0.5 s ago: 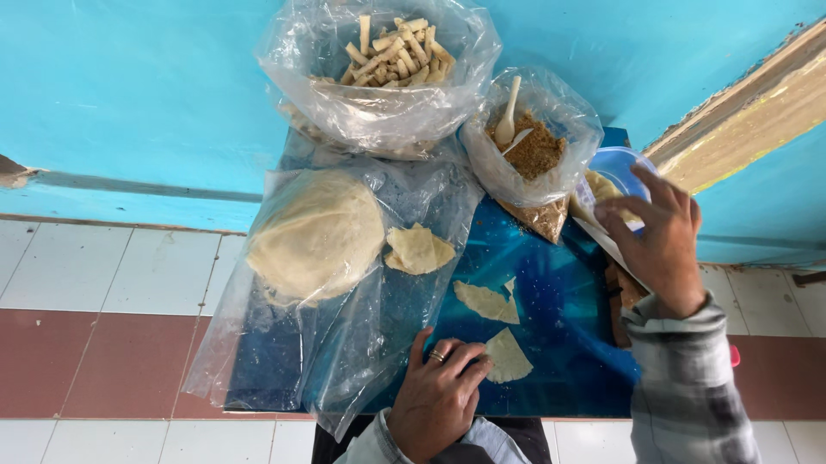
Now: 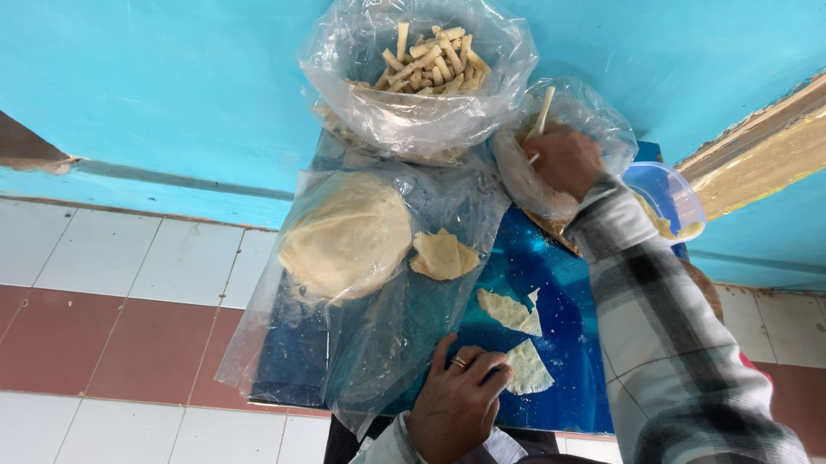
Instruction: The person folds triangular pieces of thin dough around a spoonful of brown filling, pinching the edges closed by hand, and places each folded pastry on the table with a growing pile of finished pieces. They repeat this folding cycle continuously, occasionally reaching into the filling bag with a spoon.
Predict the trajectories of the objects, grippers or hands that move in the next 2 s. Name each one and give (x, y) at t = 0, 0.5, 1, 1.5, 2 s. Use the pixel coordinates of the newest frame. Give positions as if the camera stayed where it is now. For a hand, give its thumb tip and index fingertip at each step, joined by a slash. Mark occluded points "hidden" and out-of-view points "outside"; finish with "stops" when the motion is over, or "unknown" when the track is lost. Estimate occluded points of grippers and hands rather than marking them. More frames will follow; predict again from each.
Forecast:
small white plastic spoon: (533, 157) (557, 155) (578, 146) (559, 142) (581, 172)
left hand: (497, 392)/(506, 374) (493, 394)/(505, 372) (484, 377)/(495, 361) (480, 380)/(495, 361) (477, 368)/(491, 353)
right hand: (537, 157)/(528, 147) (560, 146)/(561, 147) (604, 132)/(603, 133) (572, 130)/(577, 127) (614, 169)/(613, 163)

